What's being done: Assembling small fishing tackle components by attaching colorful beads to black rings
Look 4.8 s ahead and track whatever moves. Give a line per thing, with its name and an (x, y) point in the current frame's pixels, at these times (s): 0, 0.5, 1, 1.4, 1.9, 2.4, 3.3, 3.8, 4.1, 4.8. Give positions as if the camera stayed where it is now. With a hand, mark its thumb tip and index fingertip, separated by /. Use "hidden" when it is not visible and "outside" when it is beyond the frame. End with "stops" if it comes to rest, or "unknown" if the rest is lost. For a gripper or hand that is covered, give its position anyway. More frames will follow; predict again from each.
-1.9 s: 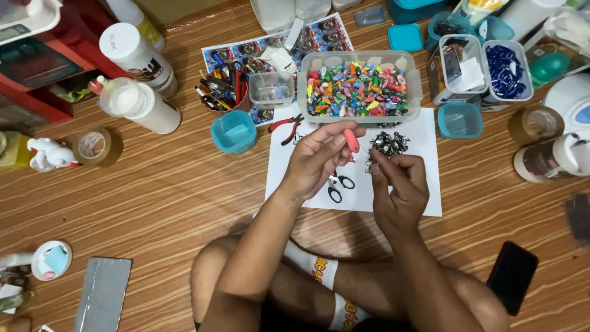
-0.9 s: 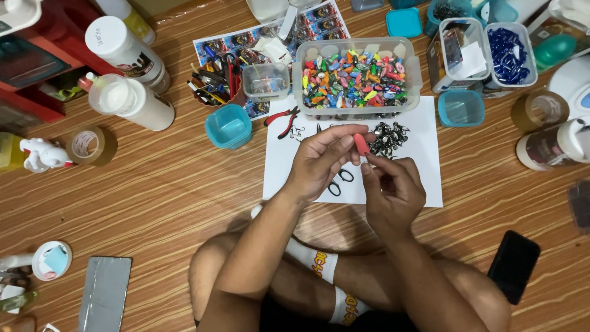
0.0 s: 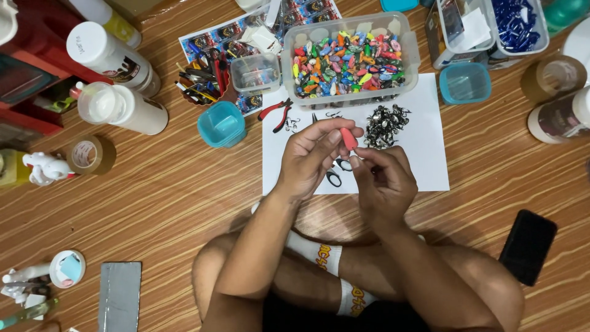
pink fishing lure with hook: (349, 139) (352, 145) (350, 143) (352, 145) (349, 152) (352, 151) (350, 144) (334, 131) (345, 142) (347, 147)
left hand: (337, 134)/(350, 122) (340, 138)/(352, 128) (339, 137)/(350, 127) (338, 138)/(351, 129) (339, 143)/(349, 138) (341, 143)/(350, 137) (361, 152)/(341, 136) (325, 128)/(323, 109) (330, 136)/(342, 125) (334, 142)/(347, 132)

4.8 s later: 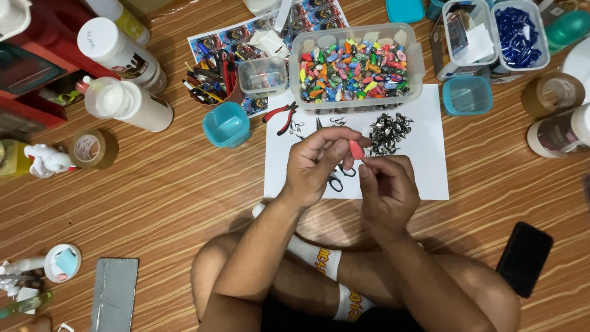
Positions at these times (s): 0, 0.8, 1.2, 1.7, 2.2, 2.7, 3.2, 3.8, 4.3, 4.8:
left hand: (343, 144)/(357, 135) (347, 144)/(359, 136) (346, 141)/(358, 134) (343, 144)/(354, 139) (341, 138)/(351, 132) (368, 153)/(351, 137) (366, 149)/(348, 135) (371, 149)/(374, 142) (357, 149)/(362, 143) (366, 156)/(370, 146)
right hand: (364, 166)/(366, 158) (365, 164)/(367, 159) (364, 164)/(364, 160) (360, 165)/(361, 162) (356, 160)/(358, 153) (356, 167)/(358, 160) (354, 166)/(356, 159) (381, 149)/(382, 142) (410, 137)/(429, 118) (375, 152)/(375, 147)

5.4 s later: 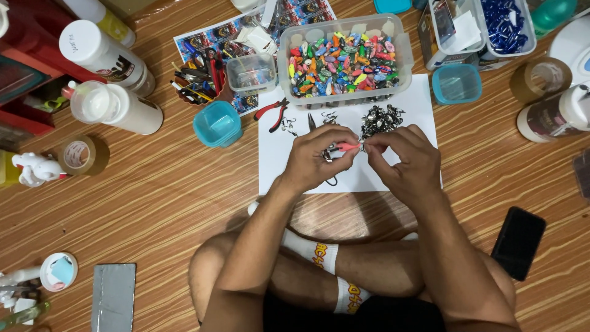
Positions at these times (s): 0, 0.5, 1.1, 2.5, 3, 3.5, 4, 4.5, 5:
pink fishing lure with hook: (348, 147) (345, 149) (346, 148) (360, 142) (369, 139) (368, 137) (374, 136) (364, 148) (363, 151)
left hand: (354, 150)/(355, 145) (356, 150)/(352, 148) (354, 149)/(353, 147) (355, 152)/(355, 135) (352, 141)/(353, 133) (354, 139)/(356, 135) (356, 141)/(358, 138) (356, 144)/(371, 139) (365, 157)/(367, 144)
right hand: (370, 143)/(369, 143) (369, 142)/(371, 145) (367, 143)/(370, 147) (374, 149)/(369, 138) (370, 144)/(371, 132) (385, 138)/(383, 131) (396, 130)/(395, 130) (376, 143)/(374, 139) (373, 143)/(373, 142)

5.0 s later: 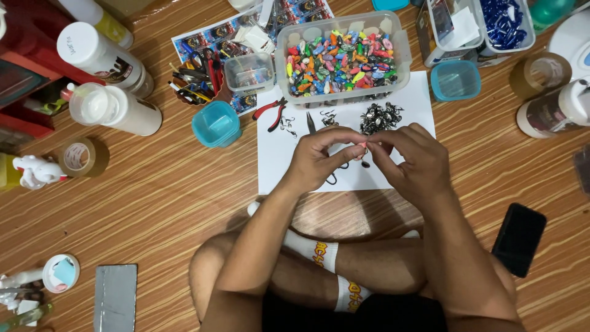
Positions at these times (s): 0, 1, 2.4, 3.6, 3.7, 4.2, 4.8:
pink fishing lure with hook: (361, 148) (360, 145) (359, 145) (341, 133) (342, 134) (346, 138) (350, 153)
left hand: (364, 154)/(366, 140) (364, 144)/(363, 139) (365, 149)/(344, 146) (352, 137)/(323, 130) (354, 140)/(323, 133) (358, 142)/(326, 134) (352, 144)/(349, 134)
right hand: (372, 140)/(371, 139) (374, 138)/(374, 138) (373, 139)/(366, 127) (354, 147)/(357, 147) (351, 151)/(356, 149) (356, 152)/(360, 148) (365, 150)/(360, 143)

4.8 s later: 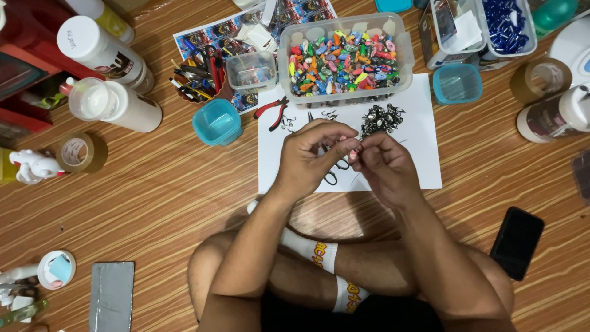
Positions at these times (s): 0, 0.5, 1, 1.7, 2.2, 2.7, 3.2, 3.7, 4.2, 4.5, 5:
pink fishing lure with hook: (353, 154) (353, 149) (356, 144) (354, 147) (355, 146) (347, 140) (335, 132) (317, 135) (336, 143) stops
left hand: (356, 146)/(354, 136) (354, 142)/(349, 141) (359, 152)/(363, 135) (357, 154)/(363, 137) (348, 145)/(355, 130) (353, 161)/(348, 127) (341, 150)/(336, 113) (323, 148)/(322, 127) (340, 157)/(339, 137) (326, 144)/(324, 132) (322, 135)/(323, 125)
right hand: (368, 152)/(363, 145) (361, 158)/(363, 148) (372, 150)/(374, 139) (364, 157)/(370, 144) (354, 161)/(369, 154) (350, 158)/(369, 138) (352, 144)/(353, 120) (339, 163)/(339, 149) (361, 148)/(359, 144) (362, 141)/(360, 135) (340, 131)/(340, 129)

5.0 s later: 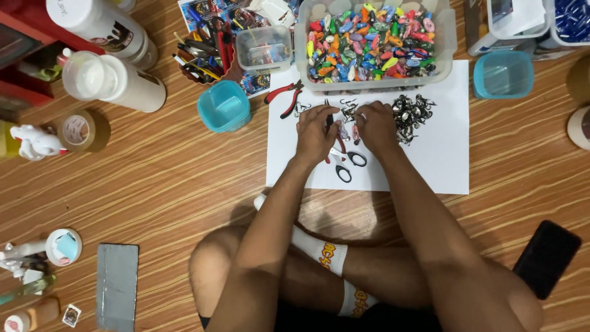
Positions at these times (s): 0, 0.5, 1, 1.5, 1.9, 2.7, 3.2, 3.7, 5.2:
small dark metal hook with swivel: (355, 114) (358, 108) (375, 115) (381, 118) (383, 117) (381, 115) (381, 118) (390, 148) (394, 137)
left hand: (338, 124)/(339, 112) (354, 111)/(358, 102) (373, 123)/(370, 100) (379, 128)/(381, 107) (378, 124)/(382, 107) (377, 124)/(379, 108) (377, 128)/(380, 109) (395, 155)/(401, 118) (394, 146)/(397, 142)
right hand: (358, 118)/(357, 116) (361, 113)/(363, 111) (433, 130)/(421, 122) (488, 160)/(472, 151) (475, 160)/(460, 151) (453, 167)/(439, 160) (451, 171)/(435, 163) (404, 145)/(395, 142) (398, 144)/(397, 132)

